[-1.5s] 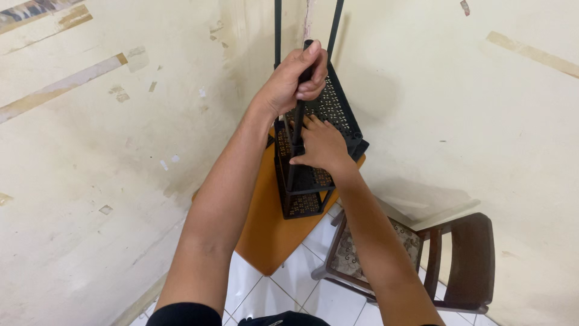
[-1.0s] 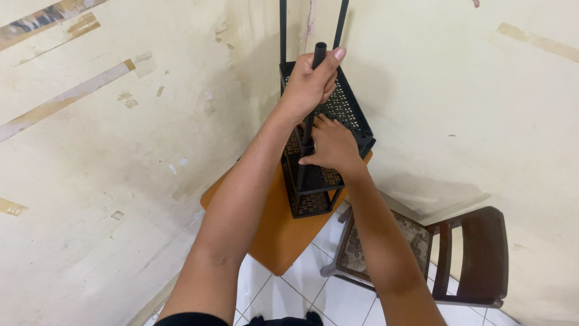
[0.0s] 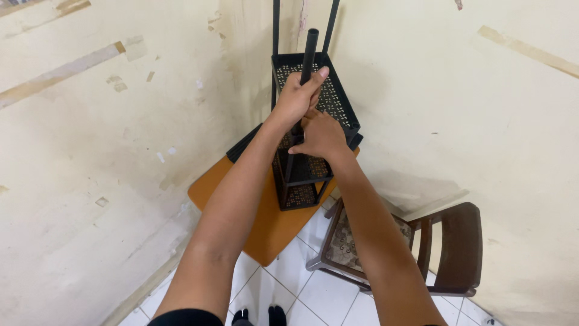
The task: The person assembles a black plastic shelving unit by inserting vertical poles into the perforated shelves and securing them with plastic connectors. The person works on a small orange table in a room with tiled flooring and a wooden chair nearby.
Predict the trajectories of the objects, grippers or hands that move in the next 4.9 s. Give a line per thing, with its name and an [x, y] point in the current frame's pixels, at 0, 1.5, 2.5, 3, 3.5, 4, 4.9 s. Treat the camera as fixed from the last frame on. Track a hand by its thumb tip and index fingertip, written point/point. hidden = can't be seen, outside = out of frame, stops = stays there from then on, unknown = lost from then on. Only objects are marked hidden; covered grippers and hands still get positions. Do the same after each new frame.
black plastic pole: [305, 83] [307, 84] [311, 88] [315, 83] [313, 84] [317, 75] [319, 72]
left hand: [325, 68]/[306, 94] [325, 64]/[315, 85] [311, 63]/[322, 77] [308, 129]/[310, 129] [310, 130]/[309, 126] [314, 128]/[312, 116] [318, 125]/[317, 108]
right hand: [293, 155]/[307, 132] [294, 154]/[303, 125] [324, 96]/[319, 85] [340, 32]/[312, 49] [336, 36]/[312, 55] [339, 35]/[317, 65] [338, 26]/[316, 51]

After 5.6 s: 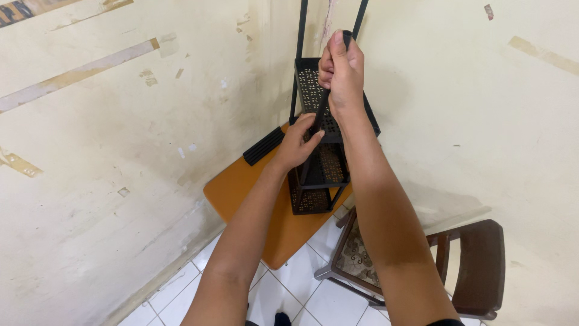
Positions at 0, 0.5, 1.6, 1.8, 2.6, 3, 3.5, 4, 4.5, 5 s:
left hand: [323, 132]/[322, 120] [329, 141]/[322, 130] [326, 139]/[322, 116] [326, 138]/[316, 126] [325, 143]/[315, 112] [322, 147]/[313, 108] [321, 148]/[314, 114] [321, 150]/[315, 117] [315, 156]/[311, 120] [312, 160]/[309, 120]
right hand: [340, 31]/[333, 58] [333, 37]/[332, 68] [347, 57]/[325, 88] [335, 64]/[319, 90] [313, 78]/[314, 95] [311, 81]/[318, 105] [309, 83]/[314, 106] [310, 83]/[317, 111] [307, 98]/[309, 120] [304, 102]/[311, 124]

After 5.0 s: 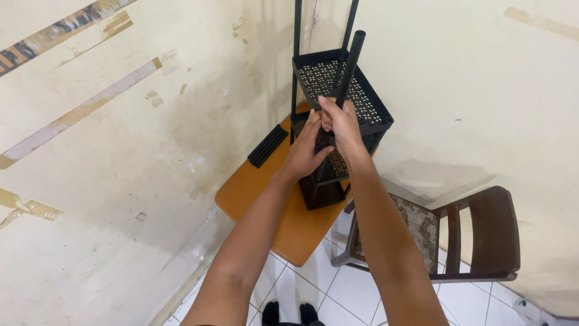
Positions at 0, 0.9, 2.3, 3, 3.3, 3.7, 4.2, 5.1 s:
black plastic pole: [345, 85] [340, 91] [341, 79] [334, 74] [325, 72] [326, 72] [324, 74] [341, 72]
left hand: [332, 150]/[325, 112] [329, 153]/[325, 131] [331, 140]/[324, 122] [328, 134]/[318, 116] [324, 131]/[314, 111] [322, 133]/[312, 115] [325, 129]/[311, 103] [331, 116]/[334, 116]
right hand: [321, 94]/[330, 114] [363, 31]/[353, 67] [334, 29]/[351, 61] [317, 49]/[336, 76] [305, 59]/[320, 83] [308, 59]/[324, 83] [307, 70]/[322, 93] [360, 25]/[336, 44]

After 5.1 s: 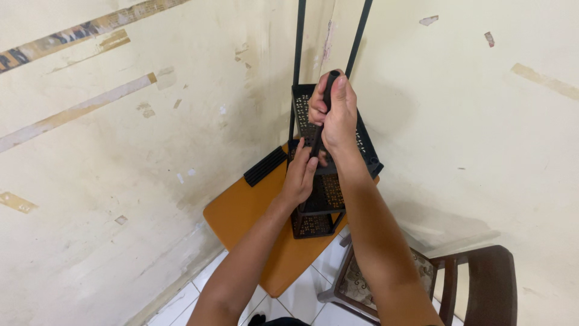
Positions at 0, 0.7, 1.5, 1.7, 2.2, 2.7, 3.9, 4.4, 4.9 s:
black plastic pole: [324, 119] [325, 120] [333, 122] [333, 121] [336, 123] [332, 125] [341, 126] stops
left hand: [316, 156]/[320, 155] [316, 162]/[319, 154] [318, 168]/[319, 162] [316, 169]/[319, 162] [315, 172]/[317, 164] [313, 171]/[315, 162] [320, 176]/[319, 169] stops
right hand: [347, 75]/[323, 90] [340, 91]/[320, 102] [349, 109]/[326, 131] [350, 110]/[326, 133] [337, 122]/[322, 134] [324, 102]/[326, 93] [336, 103]/[331, 124] [354, 115]/[329, 137] [341, 121]/[325, 141]

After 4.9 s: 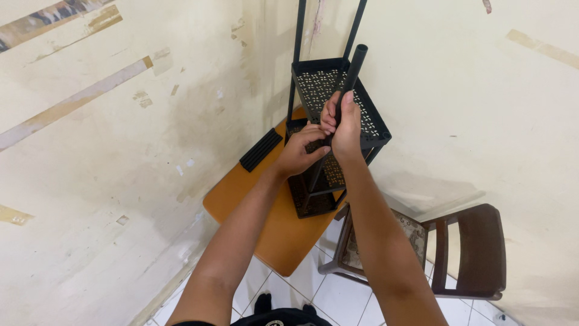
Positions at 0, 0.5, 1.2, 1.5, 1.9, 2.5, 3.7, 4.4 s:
black plastic pole: [344, 94] [343, 96] [349, 99] [349, 101] [350, 99] [355, 105] [379, 133] [379, 133]
left hand: [330, 151]/[328, 139] [328, 151]/[333, 135] [332, 146]/[334, 143] [331, 147]/[334, 144] [332, 149]/[333, 140] [323, 169]/[326, 140] [242, 221]/[237, 193] [247, 218]/[242, 195]
right hand: [353, 91]/[335, 114] [354, 92]/[335, 118] [373, 57]/[353, 76] [376, 57]/[352, 77] [371, 63]/[349, 73] [337, 123]/[341, 108] [265, 216]/[263, 191] [258, 212]/[257, 191]

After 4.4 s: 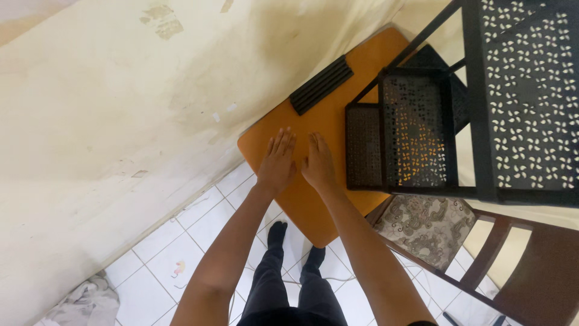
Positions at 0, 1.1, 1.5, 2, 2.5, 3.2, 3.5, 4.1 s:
black plastic pole: [326, 93] [331, 87] [329, 97] [318, 132] [300, 163] [330, 211] [368, 258] [456, 241]
left hand: [292, 164]/[292, 135] [296, 140]/[299, 113] [294, 145]/[299, 122] [302, 156]/[301, 149] [298, 145]/[305, 143] [301, 133]/[318, 163] [365, 164]/[385, 181] [409, 237]/[408, 240]
right hand: [306, 158]/[311, 133] [305, 131]/[305, 108] [304, 134]/[309, 125] [303, 166]/[306, 163] [297, 198]/[304, 189] [344, 210]/[328, 224] [362, 231]/[350, 230] [452, 219]/[456, 200]

